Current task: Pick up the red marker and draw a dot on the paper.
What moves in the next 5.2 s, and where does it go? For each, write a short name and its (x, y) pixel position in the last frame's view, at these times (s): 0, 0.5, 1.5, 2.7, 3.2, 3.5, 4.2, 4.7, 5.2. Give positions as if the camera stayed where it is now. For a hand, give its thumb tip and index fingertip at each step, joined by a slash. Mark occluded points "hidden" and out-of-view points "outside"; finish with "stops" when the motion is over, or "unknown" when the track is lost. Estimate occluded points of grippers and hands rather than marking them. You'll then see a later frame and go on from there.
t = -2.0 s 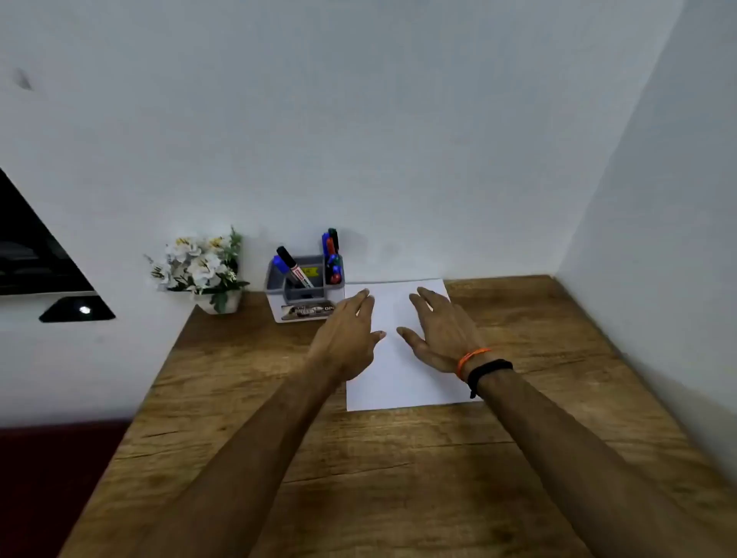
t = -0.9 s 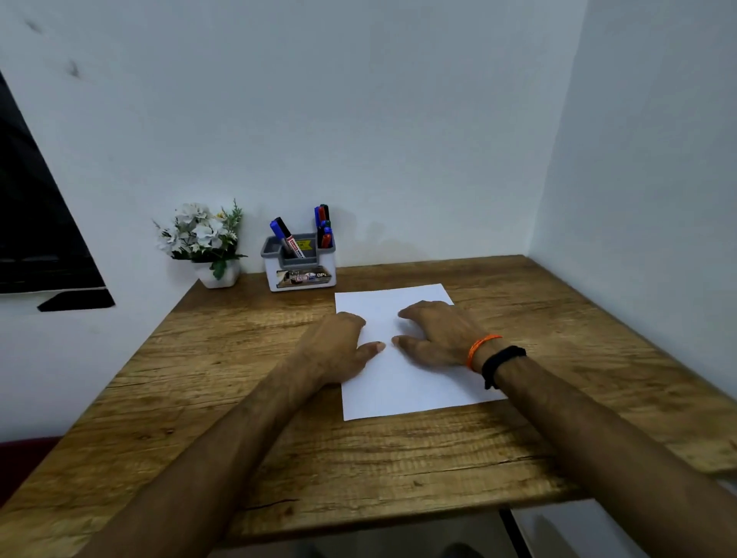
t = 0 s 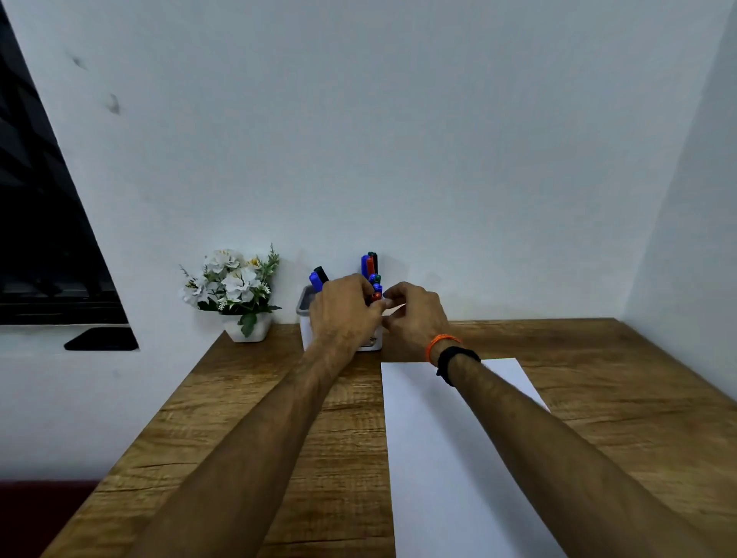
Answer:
white paper sheet: (461, 460) (461, 460) (461, 460) (462, 462) (523, 502) (544, 543) outside stops
red marker with black barrel: (378, 299) (362, 277) (476, 353) (445, 400) (464, 419) (461, 464) (434, 475) (374, 494) outside
red marker cap: hidden (354, 252) (429, 380) (365, 384) (366, 436) (348, 441) (345, 467) (345, 458) (343, 467)
left hand: (387, 292)/(368, 282) (367, 249)/(354, 249) (445, 377)/(449, 382) (398, 408)/(380, 397) (413, 483)/(378, 452) (392, 506)/(362, 453) (385, 543)/(366, 474) (360, 528)/(369, 471) (373, 532)/(363, 473)
right hand: (380, 317)/(385, 296) (368, 324)/(384, 297) (434, 346)/(443, 373) (407, 425)/(424, 387) (432, 478)/(425, 418) outside/(410, 470) (388, 476)/(366, 518) (406, 531)/(376, 527) (365, 546)/(376, 495)

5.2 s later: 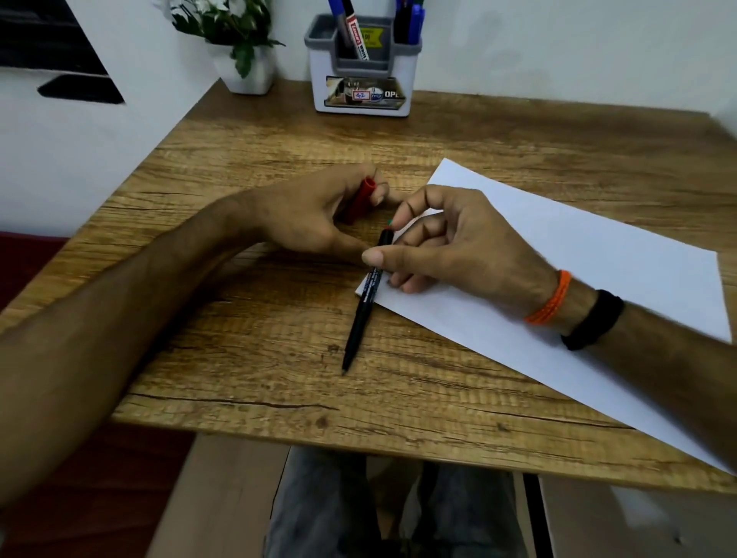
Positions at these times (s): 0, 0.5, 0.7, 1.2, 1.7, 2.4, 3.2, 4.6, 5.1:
red marker with black barrel: (366, 299) (412, 321) (423, 340) (433, 345) (504, 380) (469, 265) (473, 226) (462, 246) (462, 244)
left hand: (386, 257)/(380, 212) (369, 262)/(374, 214) (369, 256)/(379, 213) (371, 261)/(376, 218) (380, 264)/(397, 220) (413, 272)/(403, 217) (384, 259)/(374, 215) (376, 270)/(388, 213) (377, 277)/(385, 217)
right hand: (378, 259)/(393, 229) (393, 301)/(374, 276) (406, 331)/(373, 318) (404, 319)/(380, 297) (468, 363)/(426, 343) (441, 231)/(414, 212) (403, 260)/(401, 257) (391, 283)/(395, 274) (391, 282)/(398, 275)

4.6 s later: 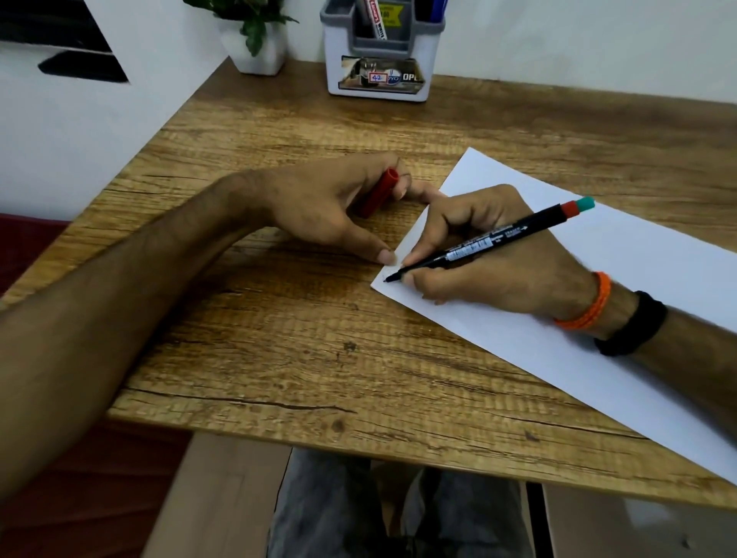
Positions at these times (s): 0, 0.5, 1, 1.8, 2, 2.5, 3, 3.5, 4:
red marker with black barrel: (489, 240) (489, 239) (491, 237) (522, 184) (553, 158) (519, 160) (514, 149) (475, 173) (464, 154)
red marker cap: (378, 192) (377, 192) (377, 191) (378, 164) (371, 143) (390, 164) (387, 169) (395, 168) (382, 136)
left hand: (394, 264)/(409, 203) (396, 271)/(405, 208) (399, 264)/(406, 203) (405, 187)/(400, 192) (390, 149)/(396, 169) (405, 172)/(412, 154) (416, 177)/(418, 167) (422, 182)/(420, 163) (407, 155)/(399, 131)
right hand: (410, 279)/(416, 269) (410, 278)/(419, 270) (411, 280)/(417, 270) (432, 203)/(440, 196) (467, 157)/(470, 161) (510, 147)/(458, 148) (484, 147)/(475, 146) (474, 159)/(452, 164) (466, 156)/(445, 131)

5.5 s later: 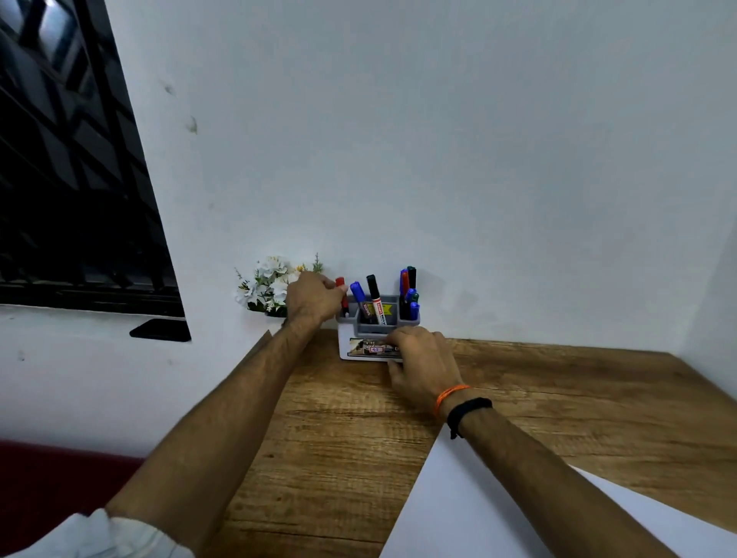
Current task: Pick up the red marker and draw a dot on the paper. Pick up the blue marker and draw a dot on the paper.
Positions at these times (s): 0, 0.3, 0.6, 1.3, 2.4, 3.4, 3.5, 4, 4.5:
blue marker with black barrel: (413, 312) (413, 312) (413, 312) (413, 310) (432, 358) (471, 418) (481, 420) (463, 482) (461, 489)
blue marker cap: (413, 309) (413, 309) hidden hidden (390, 376) (409, 435) (392, 438) (372, 458) (371, 457)
left hand: (349, 287)/(338, 291) (354, 292)/(338, 275) (416, 310)/(411, 292) (411, 315)/(418, 300) (386, 384)/(385, 375) (466, 452)/(452, 440) (445, 478)/(435, 451) (403, 511)/(425, 493) (407, 511)/(426, 486)
right hand: (387, 357)/(385, 335) (389, 354)/(387, 335) (406, 363)/(401, 337) (406, 374)/(404, 340) (409, 359)/(398, 372) (461, 405)/(458, 418) (478, 413)/(446, 415) (416, 508)/(399, 509) (410, 525)/(399, 525)

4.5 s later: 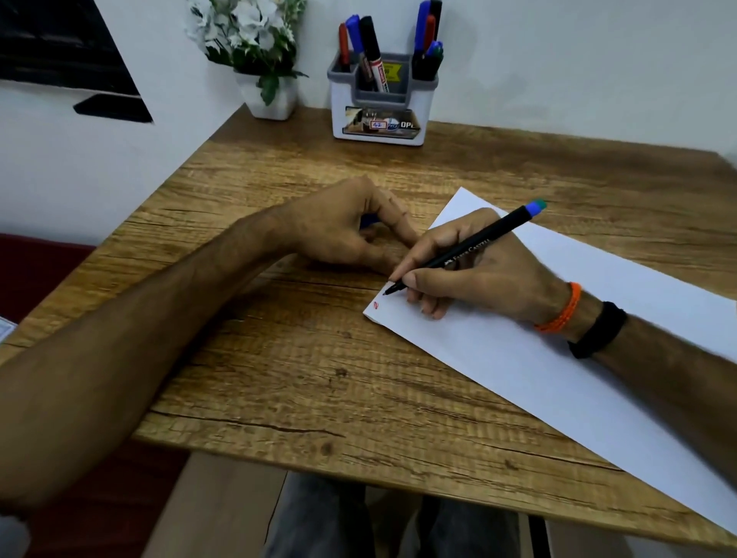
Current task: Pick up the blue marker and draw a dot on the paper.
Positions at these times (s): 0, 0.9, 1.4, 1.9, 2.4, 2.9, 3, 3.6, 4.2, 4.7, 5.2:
blue marker with black barrel: (465, 247) (463, 250) (463, 252) (463, 248) (466, 249) (503, 203) (507, 195) (490, 190) (456, 201) (433, 180) (331, 39)
blue marker cap: (368, 219) (368, 219) (369, 219) (368, 221) (369, 220) (368, 206) (367, 199) (386, 196) (391, 193) (386, 166) outside
left hand: (405, 267)/(426, 247) (401, 264)/(422, 243) (402, 268)/(428, 243) (413, 270)/(430, 249) (402, 268)/(423, 247) (399, 241)/(421, 205) (385, 223)/(407, 185) (398, 203)/(415, 185) (403, 201)/(409, 186) (401, 173)/(393, 152) outside
right hand: (407, 275)/(396, 274) (406, 280)/(394, 278) (402, 283)/(393, 281) (404, 281)/(392, 279) (406, 280)/(394, 277) (448, 203)/(423, 205) (466, 187)/(429, 193) (472, 190)/(457, 186) (463, 183)/(463, 207) (457, 173)/(449, 182) (418, 140)/(417, 122)

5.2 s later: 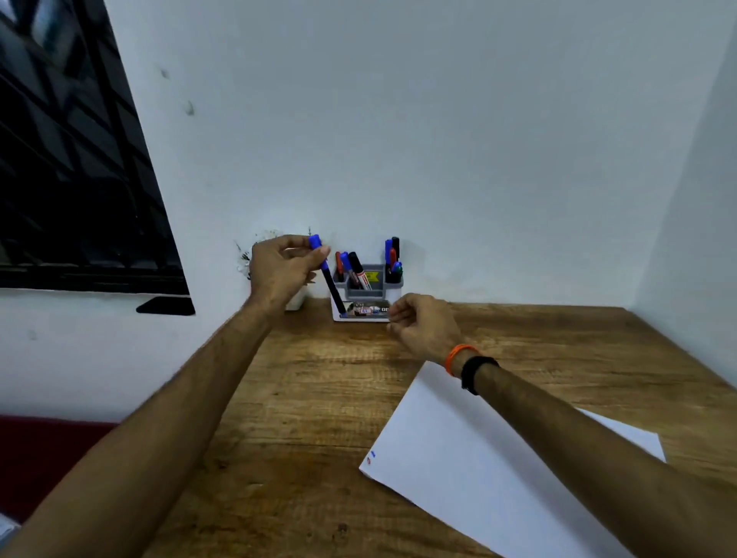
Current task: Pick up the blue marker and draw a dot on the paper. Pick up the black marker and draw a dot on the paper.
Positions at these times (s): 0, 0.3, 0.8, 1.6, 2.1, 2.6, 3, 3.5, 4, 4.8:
blue marker with black barrel: (329, 280) (329, 249) (335, 267) (330, 268) stops
blue marker cap: (318, 249) (321, 221) (333, 255) (327, 260) stops
black marker with teal end: hidden hidden hidden hidden (389, 269) (377, 248) (436, 331) (462, 355) (460, 361) (431, 401)
black marker cap: hidden hidden hidden hidden hidden (349, 233) (406, 340) (423, 368) (418, 377) (359, 379)
left hand: (328, 247)/(318, 245) (332, 218)/(318, 217) (344, 249)/(333, 253) (396, 270)/(389, 260) (393, 271)/(389, 263) (346, 227)/(345, 228) (398, 341)/(401, 335) (442, 364)/(448, 372) (456, 377)/(457, 378) (390, 419)/(398, 392)
right hand: (391, 326)/(389, 314) (379, 300)/(379, 285) (378, 303)/(378, 287) (402, 305)/(403, 293) (394, 315)/(400, 293) (377, 302)/(391, 294) (419, 322)/(409, 333) (434, 346)/(455, 365) (437, 351)/(458, 369) (391, 419)/(384, 420)

